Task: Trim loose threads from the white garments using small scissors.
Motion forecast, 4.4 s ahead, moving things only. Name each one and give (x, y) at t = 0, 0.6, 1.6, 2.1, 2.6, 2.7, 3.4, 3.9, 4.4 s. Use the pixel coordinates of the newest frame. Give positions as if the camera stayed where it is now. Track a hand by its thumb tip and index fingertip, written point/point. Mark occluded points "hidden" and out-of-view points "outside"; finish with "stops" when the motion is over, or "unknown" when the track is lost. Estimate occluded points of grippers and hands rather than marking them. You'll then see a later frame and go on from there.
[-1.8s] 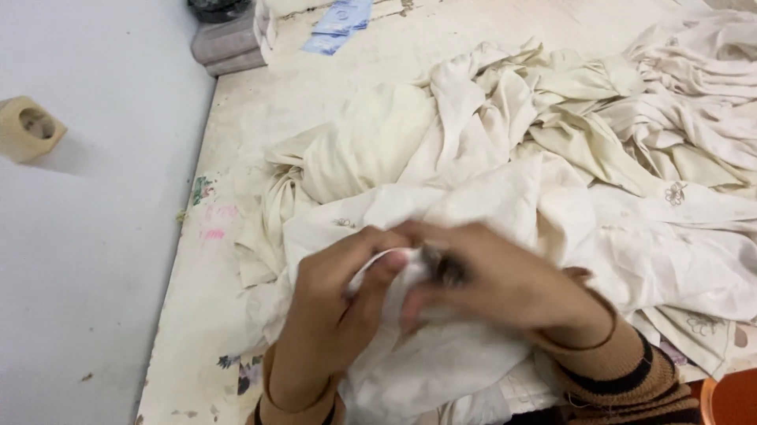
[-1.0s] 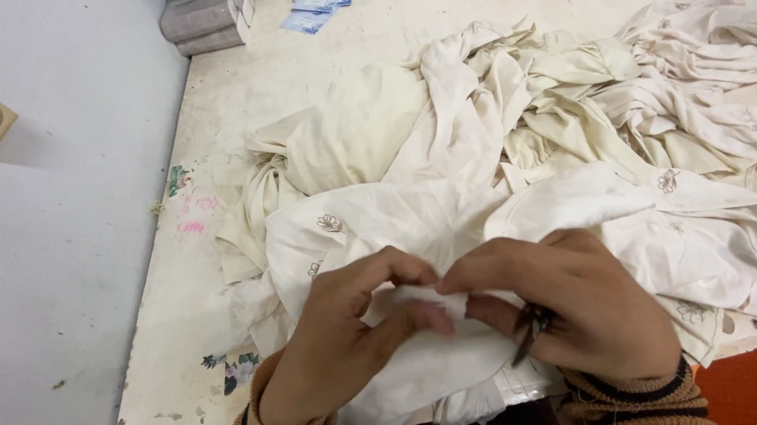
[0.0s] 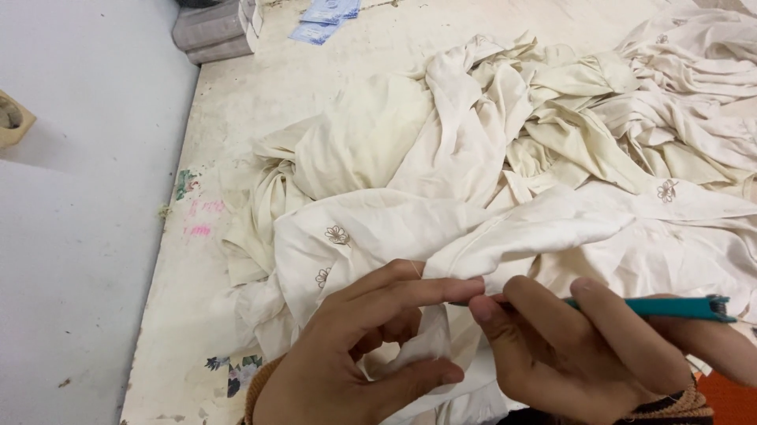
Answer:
black and teal thread snips: (603, 306) (574, 323) (498, 236) (483, 240) (568, 348) (564, 367) (575, 300) (467, 287) (539, 249)
white garment with embroidered flowers: (432, 283) (431, 282) (421, 290) (422, 288) (429, 281) (426, 281) (423, 292) (418, 292) (420, 300)
left hand: (459, 372)/(482, 283) (466, 375)/(469, 245) (408, 292)/(417, 308) (421, 293)/(422, 311) (445, 301)/(454, 303) (439, 297)/(447, 304) (416, 300)/(462, 286) (238, 274)/(271, 281) (399, 281)/(386, 298)
right hand: (493, 316)/(508, 313) (518, 320)/(509, 273) (497, 240)/(486, 213) (473, 250)/(469, 249) (462, 324)/(479, 295) (486, 332)/(491, 300) (534, 291)/(490, 294) (433, 329)/(449, 303) (491, 241)/(462, 227)

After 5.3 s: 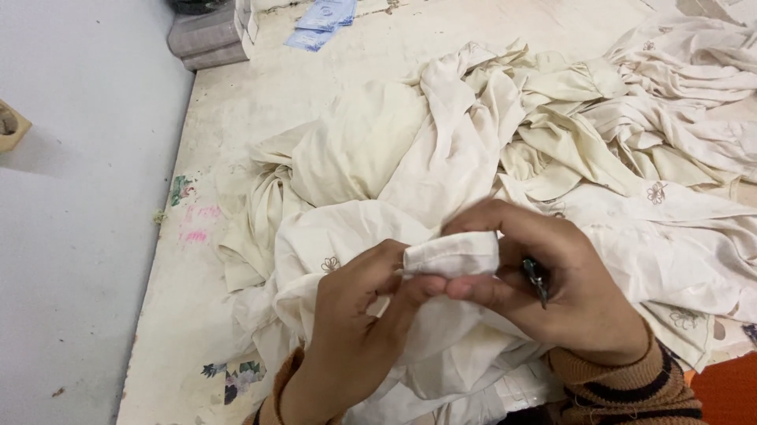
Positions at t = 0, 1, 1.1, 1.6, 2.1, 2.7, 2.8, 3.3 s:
black and teal thread snips: (535, 277) (526, 388) (501, 359) (488, 298) (529, 365) (560, 366) (548, 374) (530, 339)
white garment with embroidered flowers: (432, 301) (411, 287) (408, 288) (401, 288) (417, 291) (425, 290) (425, 290) (436, 291)
left hand: (433, 276)/(408, 300) (391, 279)/(386, 317) (377, 272)/(390, 306) (372, 267)/(396, 295) (415, 297)/(417, 317) (422, 307)/(419, 308) (406, 310)/(423, 307) (461, 302)/(466, 303)
right hand: (452, 277)/(443, 232) (459, 362)/(443, 349) (494, 357)/(461, 316) (457, 331)/(453, 308) (439, 329)/(463, 296) (473, 333)/(475, 312) (447, 340)/(461, 305) (525, 275)/(507, 271)

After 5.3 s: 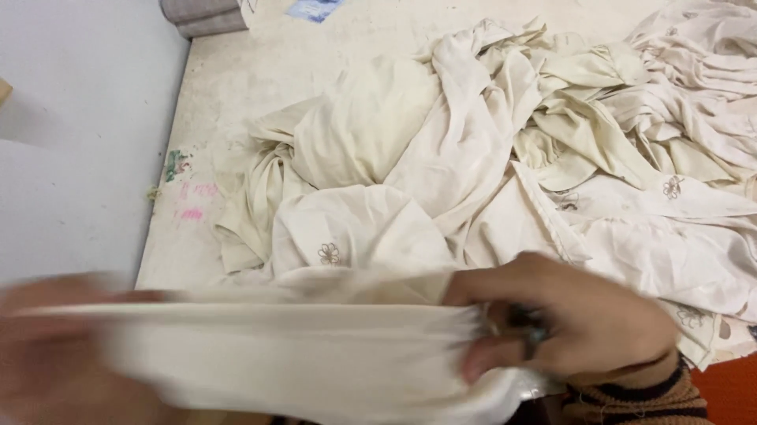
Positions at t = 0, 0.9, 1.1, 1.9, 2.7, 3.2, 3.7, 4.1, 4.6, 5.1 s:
black and teal thread snips: (526, 327) (625, 126) (622, 142) (559, 281) (516, 243) (556, 241) (558, 213) (525, 244) (532, 245) (534, 255)
white garment with embroidered flowers: (378, 325) (355, 189) (436, 260) (434, 314) (436, 323) (432, 312) stops
left hand: (180, 288)/(120, 323) (79, 76)/(73, 117) (311, 231)/(298, 204) (450, 288)/(452, 228) (457, 287)/(465, 292) (468, 281)/(472, 277) (449, 282)/(446, 298) (444, 295)/(433, 321) (456, 296)/(445, 316) (459, 298)/(445, 320)
right hand: (459, 379)/(460, 340) (564, 117)/(583, 120) (609, 162)/(619, 116) (477, 293)/(463, 284) (496, 256)/(492, 229) (524, 231)/(517, 222) (573, 217)/(527, 195) (502, 260)/(492, 229) (500, 250)/(506, 244) (500, 257)/(507, 258)

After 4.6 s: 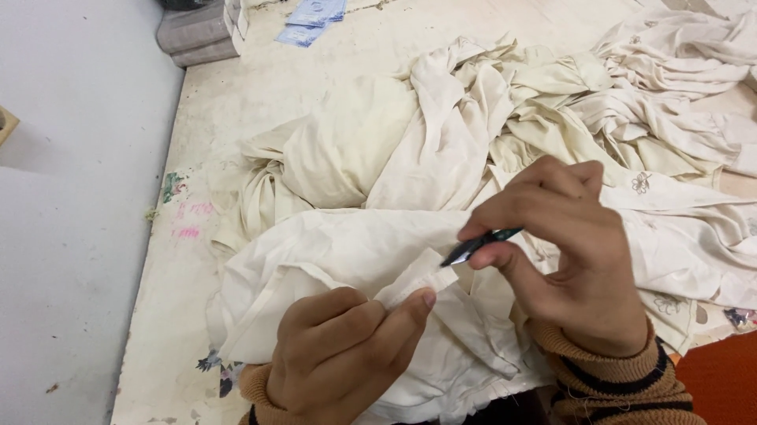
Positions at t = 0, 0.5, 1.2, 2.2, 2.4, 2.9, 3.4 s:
black and teal thread snips: (487, 241) (489, 249) (509, 257) (505, 276) (517, 259) (612, 318) (584, 332)
white garment with embroidered flowers: (408, 307) (407, 308) (412, 309) (395, 309) (391, 304) (397, 309) (398, 309)
left hand: (424, 291)/(414, 308) (426, 292)/(413, 312) (409, 262)/(400, 261) (291, 232)/(308, 265) (383, 287)/(360, 223) (435, 313)/(373, 242) (419, 306)/(361, 274)
right hand: (460, 247)/(466, 241) (459, 253)/(467, 254) (455, 266)/(450, 250) (443, 298)/(431, 250) (450, 267)/(445, 245) (519, 257)/(506, 259) (571, 331)/(550, 288)

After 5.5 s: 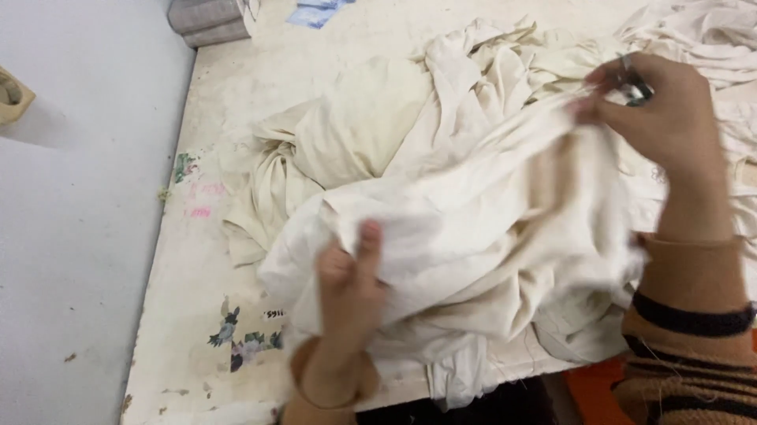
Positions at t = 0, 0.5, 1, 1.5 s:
black and teal thread snips: (633, 83) (542, 324) (541, 344) (546, 310)
white garment with embroidered flowers: (455, 242) (461, 256) stops
left hand: (365, 221)/(375, 264) (427, 321)/(432, 310) (425, 338)/(412, 353) (423, 344)/(415, 341)
right hand: (600, 103)/(599, 79) (470, 300)/(479, 289) (514, 334)/(504, 306) (508, 327)/(503, 321)

